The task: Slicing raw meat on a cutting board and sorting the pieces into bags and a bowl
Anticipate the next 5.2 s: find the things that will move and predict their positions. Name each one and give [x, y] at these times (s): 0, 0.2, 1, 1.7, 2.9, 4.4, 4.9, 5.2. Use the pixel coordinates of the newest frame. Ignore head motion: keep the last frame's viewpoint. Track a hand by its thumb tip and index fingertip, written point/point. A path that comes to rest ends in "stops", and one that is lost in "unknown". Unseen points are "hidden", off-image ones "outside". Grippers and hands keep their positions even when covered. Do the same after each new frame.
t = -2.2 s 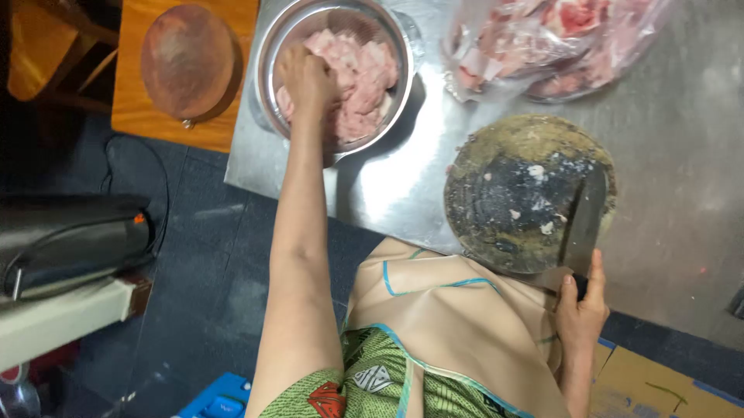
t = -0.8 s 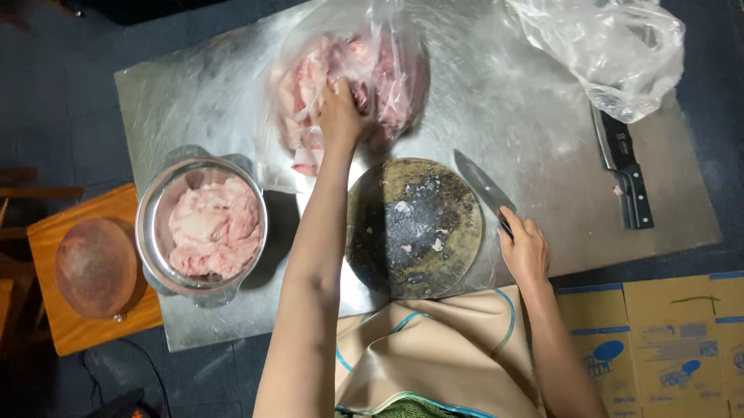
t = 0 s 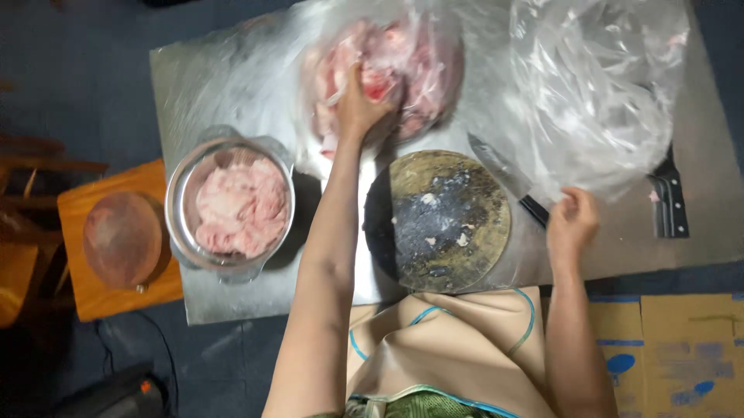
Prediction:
clear plastic bag: [595, 99] [593, 87] [591, 93] [591, 85] [574, 88] stops
red and white knobbly pork bone: [375, 85] [387, 85] [451, 55] [566, 91] stops
pale pink pork bone chunk: hidden hidden hidden hidden [339, 72] [598, 54] stops
long strip of pork with skin: hidden hidden hidden hidden hidden [345, 79] [339, 59] [365, 32]
left hand: [399, 97]/[363, 62] [405, 104]/[377, 70] [473, 57]/[469, 37] [366, 55]/[370, 47] [330, 64]/[335, 49] [367, 101]/[343, 103] [348, 79]/[334, 68] [387, 71]/[351, 35]
right hand: [567, 204]/[564, 191] [605, 206]/[599, 191] [606, 208]/[604, 195] [616, 207]/[617, 192] [620, 220]/[621, 210] [563, 210]/[560, 203] [565, 229]/[580, 209] [545, 216]/[552, 194]

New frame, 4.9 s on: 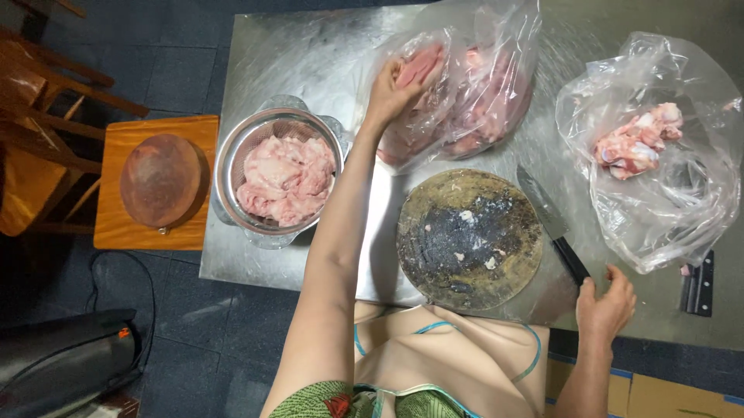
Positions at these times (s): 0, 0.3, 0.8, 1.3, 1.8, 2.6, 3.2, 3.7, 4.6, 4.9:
black-handled kitchen knife with a broad steel blade: [553, 229] [554, 228] [571, 259] [508, 272] stops
long strip of pork with skin: [418, 66] [463, 45] [471, 221] [472, 223] [470, 223] stops
left hand: [422, 86]/[411, 73] [472, 86]/[448, 45] [447, 227]/[445, 204] [450, 235]/[441, 214] [449, 233]/[440, 214] [446, 233]/[440, 218] [444, 233]/[441, 217] [443, 233]/[440, 220] [444, 236]/[441, 226] [441, 236]/[442, 229]
right hand: [590, 281]/[610, 266] [570, 265]/[583, 245] [569, 289]/[581, 269] [507, 295]/[529, 274] [511, 294]/[536, 272] [513, 296]/[535, 272] [513, 295]/[534, 271] [513, 296]/[535, 272] [508, 298]/[532, 278] [509, 297]/[534, 279]

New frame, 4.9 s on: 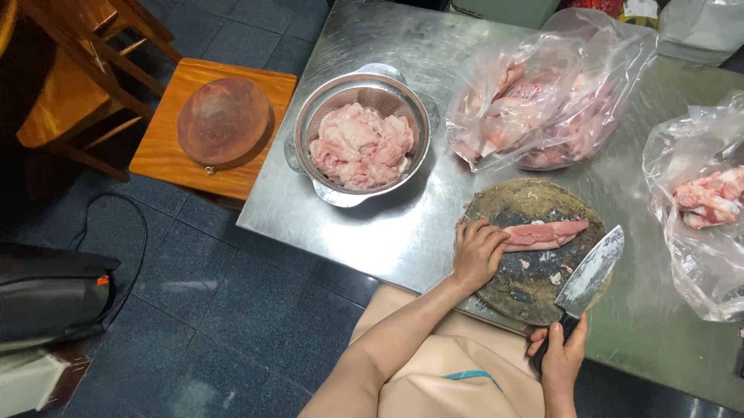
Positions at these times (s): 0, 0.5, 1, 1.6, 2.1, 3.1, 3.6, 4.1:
black-handled kitchen knife with a broad steel blade: [580, 291] [579, 291] [578, 293] [578, 294] [578, 292] [559, 297] [533, 281] [521, 224]
right hand: [559, 325]/[586, 313] [558, 324]/[585, 312] [557, 325]/[583, 312] [557, 325]/[583, 312] [556, 325]/[583, 312] [547, 350]/[570, 318] [542, 344]/[547, 307] [525, 275]/[528, 240]

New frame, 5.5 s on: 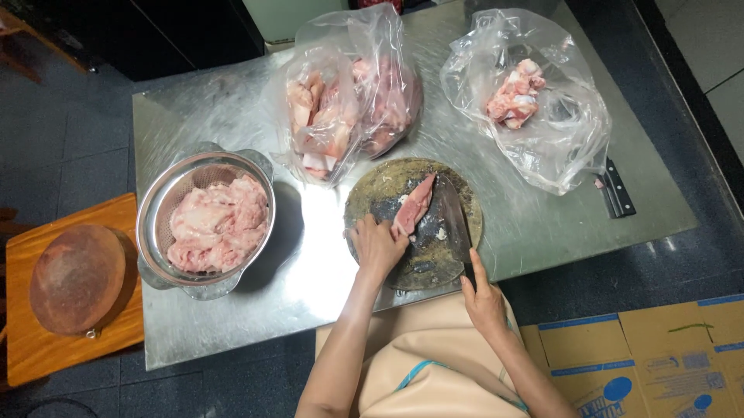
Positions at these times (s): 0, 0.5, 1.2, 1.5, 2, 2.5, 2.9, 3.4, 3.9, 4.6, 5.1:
black-handled kitchen knife with a broad steel blade: [460, 232] [459, 231] [460, 243] [444, 247] [437, 253] [454, 246] [457, 246] [447, 248] [441, 244] stops
long strip of pork with skin: [410, 211] [400, 218] [385, 225] [376, 236] [377, 242] [385, 230] [389, 224] [381, 234] stops
left hand: [401, 236]/[390, 232] [395, 215]/[395, 218] [378, 237]/[375, 243] [369, 256]/[353, 248] [367, 264]/[360, 263] [387, 227]/[386, 229] [375, 245]/[374, 246] [368, 257]/[357, 253] [369, 258]/[359, 257] [367, 257]/[359, 258] [363, 257]/[345, 253]
right hand: [462, 278]/[471, 247] [462, 276]/[471, 247] [463, 287]/[472, 258] [455, 294]/[459, 263] [452, 299]/[451, 270] [461, 293]/[466, 263] [466, 293]/[470, 263] [459, 296]/[460, 265] [453, 294]/[454, 265] [451, 285]/[452, 257] [451, 288]/[456, 253]

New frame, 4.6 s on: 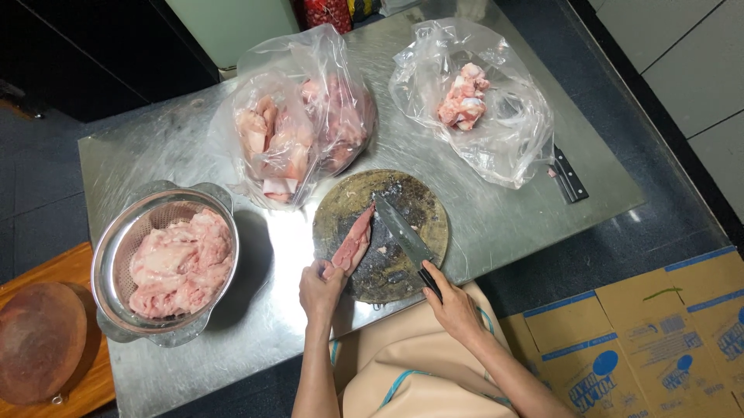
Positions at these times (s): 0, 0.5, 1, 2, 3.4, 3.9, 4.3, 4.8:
black-handled kitchen knife with a broad steel blade: [410, 246] [410, 244] [412, 246] [417, 240] [370, 300] [360, 296] [374, 297] [358, 290]
left hand: [341, 273]/[333, 275] [336, 273]/[319, 271] [341, 286]/[337, 291] [347, 258]/[340, 274] [345, 289]/[341, 279] [348, 290]/[339, 281] [347, 293]/[340, 282] [349, 288]/[344, 280]
right hand: [426, 289]/[423, 260] [427, 291]/[427, 256] [430, 295]/[430, 260] [433, 292]/[436, 259] [407, 329]/[395, 306] [395, 323]/[383, 300] [415, 327]/[404, 302] [397, 315]/[386, 292]

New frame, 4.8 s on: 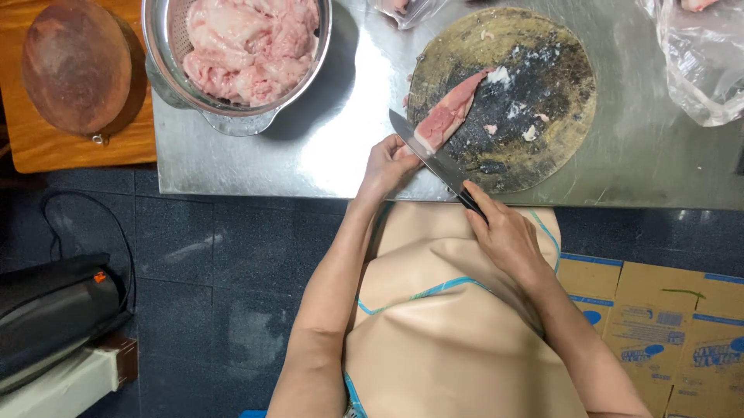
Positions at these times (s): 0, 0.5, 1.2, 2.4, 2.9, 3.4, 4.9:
black-handled kitchen knife with a broad steel blade: [438, 166] [443, 170] [444, 159] [458, 154] [500, 119] [535, 109] [581, 175]
long strip of pork with skin: [443, 118] [441, 125] [441, 128] [457, 148] [402, 121] [466, 104] [455, 103]
small slice of pink fatty pork: hidden hidden hidden hidden [501, 114] [535, 102] outside
left hand: [420, 158]/[417, 147] [419, 165]/[419, 163] [426, 172]/[424, 164] [441, 199]/[437, 201] [384, 103]/[391, 102] [441, 114]/[426, 71] [324, 42]/outside
right hand: [470, 210]/[468, 181] [473, 217]/[471, 188] [473, 205]/[471, 177] [493, 194]/[489, 168] [527, 165]/[521, 141] [555, 155]/[539, 128] [586, 219]/[568, 197]

